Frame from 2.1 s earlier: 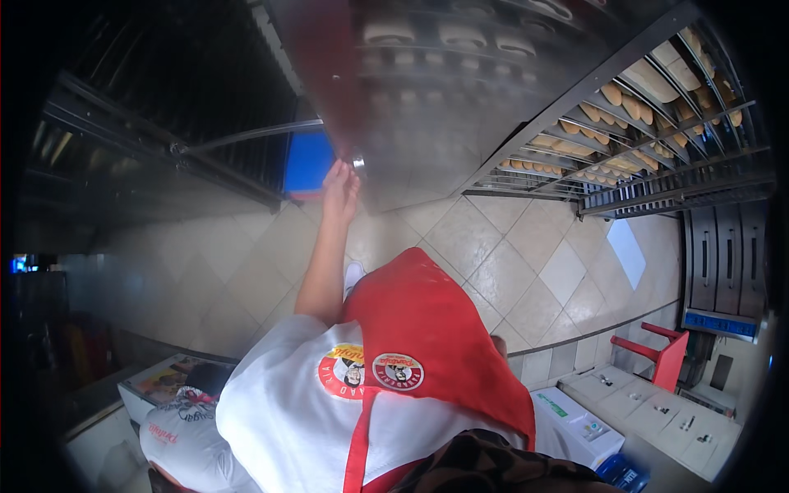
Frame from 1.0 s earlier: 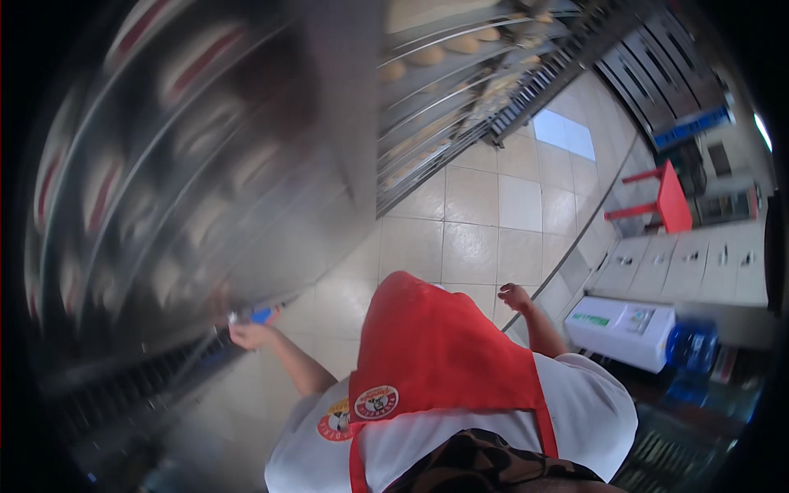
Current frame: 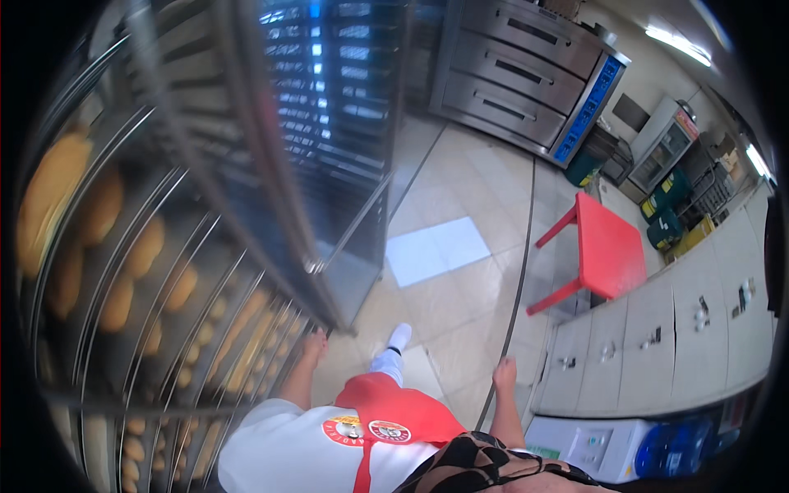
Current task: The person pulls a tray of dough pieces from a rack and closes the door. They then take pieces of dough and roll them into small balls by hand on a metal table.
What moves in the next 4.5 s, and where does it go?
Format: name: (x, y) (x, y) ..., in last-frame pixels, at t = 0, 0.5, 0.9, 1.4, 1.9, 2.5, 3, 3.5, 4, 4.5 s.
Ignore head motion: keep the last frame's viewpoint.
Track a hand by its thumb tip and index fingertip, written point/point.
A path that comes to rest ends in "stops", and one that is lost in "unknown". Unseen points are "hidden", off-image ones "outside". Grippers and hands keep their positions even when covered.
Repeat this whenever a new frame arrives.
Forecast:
left hand: (322, 327)/(326, 337) (485, 189)/(482, 192) (467, 185)/(460, 190) (529, 139)/(526, 142) (590, 147)/(588, 147) (620, 170)/(618, 170) (668, 200)/(666, 201) (676, 221)/(673, 221) (710, 262)/(708, 263) (728, 302)/(726, 303)
right hand: (502, 362)/(504, 360) (520, 344)/(518, 350) (569, 225)/(569, 229) (580, 219)/(581, 224) (596, 210)/(593, 214) (650, 210)/(649, 216) (662, 240)/(660, 242) (704, 237)/(704, 241) (713, 279)/(711, 281) (724, 300)/(723, 305)

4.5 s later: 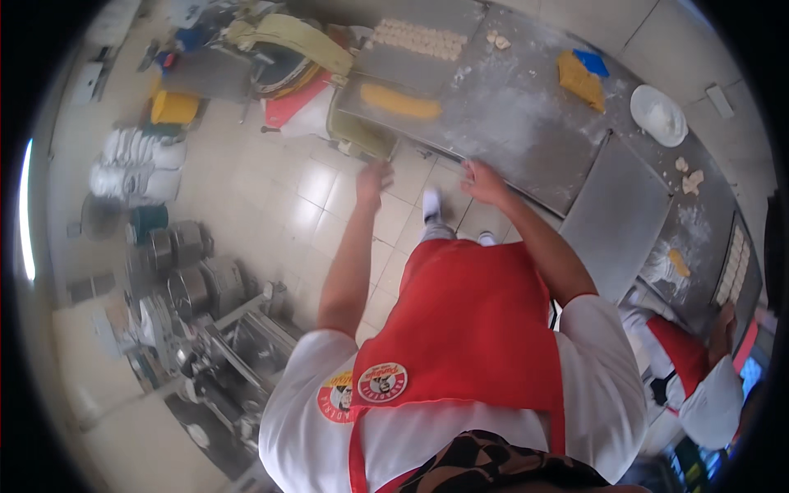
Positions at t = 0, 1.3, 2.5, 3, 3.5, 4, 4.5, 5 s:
yellow filling log: (401, 102) (530, 94) (527, 109) (527, 109) (519, 132) (515, 139) (522, 143) (529, 147)
left hand: (379, 161)/(385, 163) (489, 92)/(493, 70) (419, 120)/(412, 104) (447, 112)/(444, 94) (493, 140)/(501, 124) (494, 148)/(506, 127) (501, 135)/(504, 113) (484, 153)/(491, 128)
right hand: (459, 184)/(462, 165) (586, 112)/(587, 102) (555, 148)/(560, 141) (495, 140)/(502, 125) (530, 165)/(539, 145) (523, 155)/(530, 137) (507, 130)/(517, 117) (523, 156)/(529, 141)

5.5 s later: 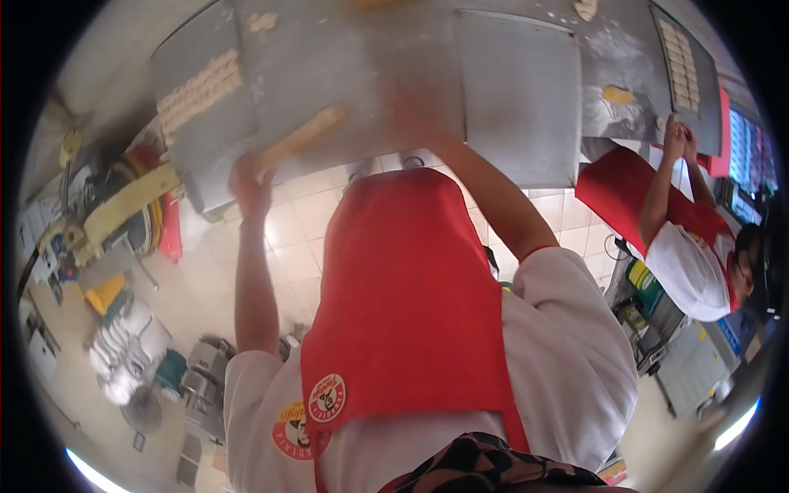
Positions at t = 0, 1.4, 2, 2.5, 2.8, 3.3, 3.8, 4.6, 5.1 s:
small pale dough piece: hidden hidden (341, 97) (358, 90) (345, 97) (372, 111) (384, 114) (407, 98) (405, 91)
left hand: (273, 169)/(254, 150) (260, 81)/(247, 80) (341, 88)/(342, 83) (337, 87)/(348, 86) (348, 87)/(358, 84) (365, 102)/(367, 93) (378, 108)/(378, 97) (399, 100)/(400, 89) (399, 95)/(399, 88)
right hand: (384, 111)/(382, 87) (358, 78)/(358, 76) (341, 96)/(349, 88) (380, 90)/(382, 82) (358, 99)/(357, 71) (376, 104)/(377, 97) (389, 103)/(391, 94) (411, 103)/(412, 89) (405, 92)/(411, 85)

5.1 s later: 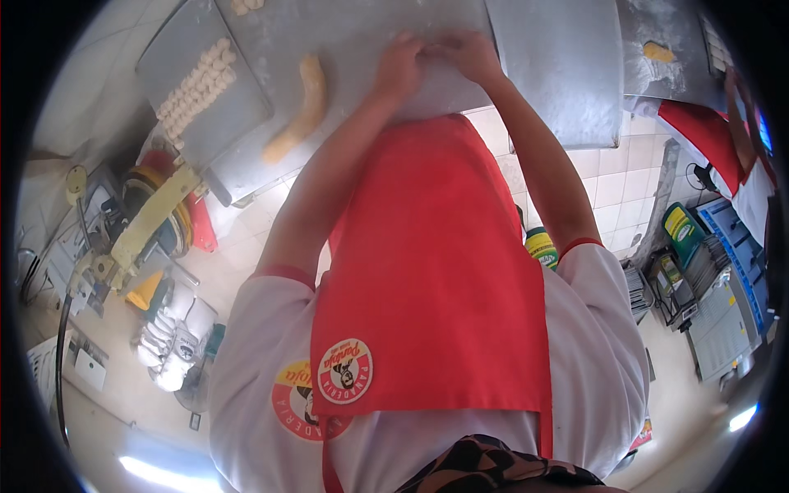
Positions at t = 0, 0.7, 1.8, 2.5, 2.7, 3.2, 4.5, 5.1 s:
yellow filling log: (307, 116) (307, 116) (307, 116) (297, 129) (303, 128) (290, 130) (306, 118) (306, 118)
small pale dough piece: (434, 48) (440, 50) outside outside stops
small pale dough piece: hidden hidden hidden hidden hidden hidden (345, 57) (381, 53)
left hand: (427, 53)/(425, 45) (409, 67)/(406, 59) (407, 76)/(402, 71) (325, 73)/(302, 68) (339, 74)/(320, 66) (315, 78)/(300, 74) (327, 60)/(331, 50) (349, 52)/(362, 45)
right hand: (434, 49)/(439, 41) (432, 27)/(425, 13) outside outside (386, 36)/(395, 26) (331, 48)/(333, 46) (349, 62)/(354, 49) (392, 42)/(388, 43)

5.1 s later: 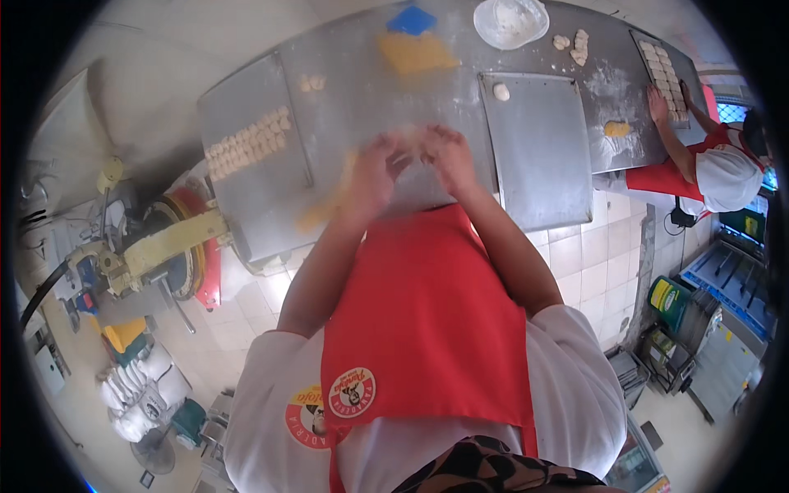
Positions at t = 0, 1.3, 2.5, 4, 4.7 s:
small pale dough piece: (413, 143) (412, 147) (429, 151) (502, 124) (509, 92)
left hand: (391, 138)/(400, 136) (405, 145)/(406, 136) (426, 156)/(424, 150) (470, 130)/(468, 123) (490, 92)/(482, 85)
right hand: (422, 135)/(418, 136) (418, 141)/(415, 134) (430, 152)/(435, 143) (494, 126)/(501, 120) (511, 92)/(512, 91)

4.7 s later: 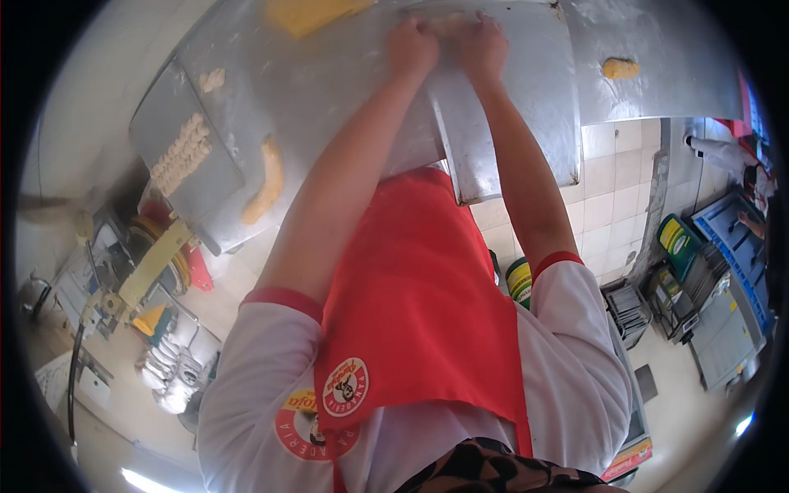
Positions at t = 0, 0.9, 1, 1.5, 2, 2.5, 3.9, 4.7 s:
yellow filling log: (270, 185) (260, 200) (257, 203) (264, 191) stops
small pale dough piece: hidden hidden hidden (215, 136) (287, 138) (300, 136) (360, 113) (353, 126)
left hand: (431, 29)/(421, 20) (294, 160)/(282, 154) (289, 158)/(275, 152) (223, 134)/(216, 131) (273, 142)/(282, 137) (289, 133)/(301, 121) (355, 123)/(358, 113) (345, 135)/(341, 121)
right hand: (464, 23)/(468, 21) (291, 153)/(290, 140) (284, 145)/(285, 136) (288, 139)/(298, 131) (290, 138)/(292, 132) (299, 137)/(303, 114) (367, 117)/(363, 107) (339, 102)/(345, 76)

